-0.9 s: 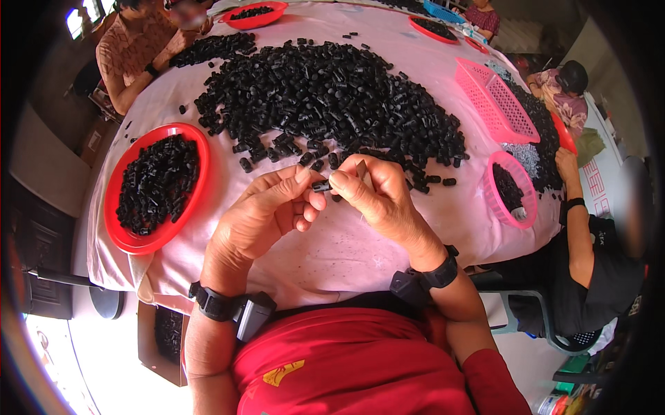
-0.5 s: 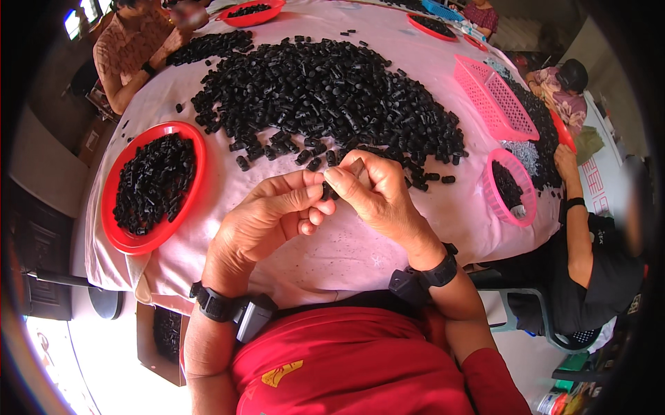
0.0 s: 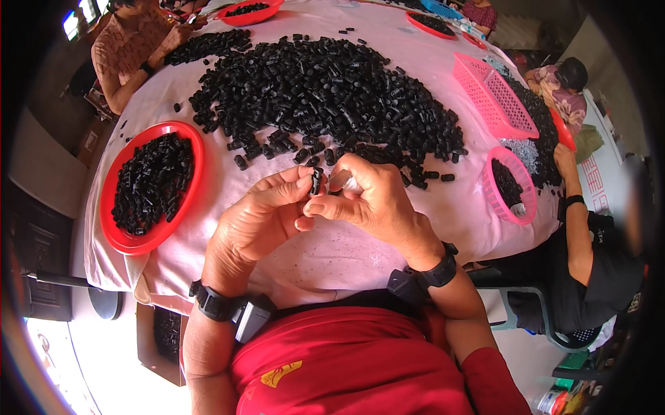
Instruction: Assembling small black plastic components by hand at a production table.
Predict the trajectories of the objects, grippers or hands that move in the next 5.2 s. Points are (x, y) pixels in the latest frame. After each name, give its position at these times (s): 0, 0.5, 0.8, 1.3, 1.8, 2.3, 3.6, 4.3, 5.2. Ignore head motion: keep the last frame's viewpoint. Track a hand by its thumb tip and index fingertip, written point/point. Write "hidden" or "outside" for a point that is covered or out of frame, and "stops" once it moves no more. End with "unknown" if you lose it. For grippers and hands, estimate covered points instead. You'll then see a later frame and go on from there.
right hand: (313, 205)/(337, 185) (308, 207)/(340, 183) (309, 205)/(346, 184) (310, 202)/(346, 183) (310, 202)/(345, 183) (318, 191)/(336, 172) (309, 209)/(337, 180) (306, 212)/(340, 184) (307, 212)/(333, 183)

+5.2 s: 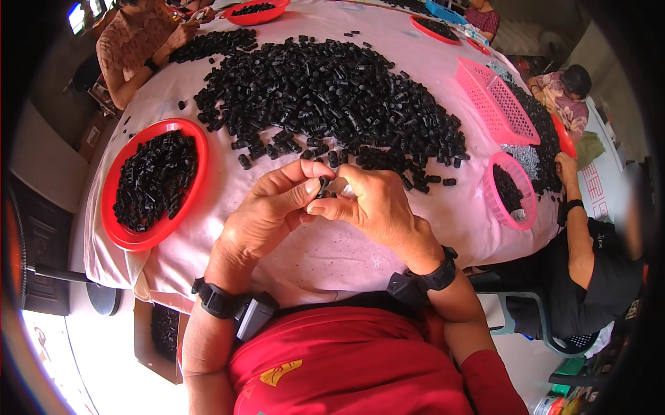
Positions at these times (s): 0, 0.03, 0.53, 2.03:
small metal blade with white-wrapped handle: (342, 188) (342, 188) (363, 184) (350, 185)
right hand: (310, 213)/(335, 184) (310, 213)/(335, 183) (326, 193)/(335, 179) (314, 209)/(340, 181)

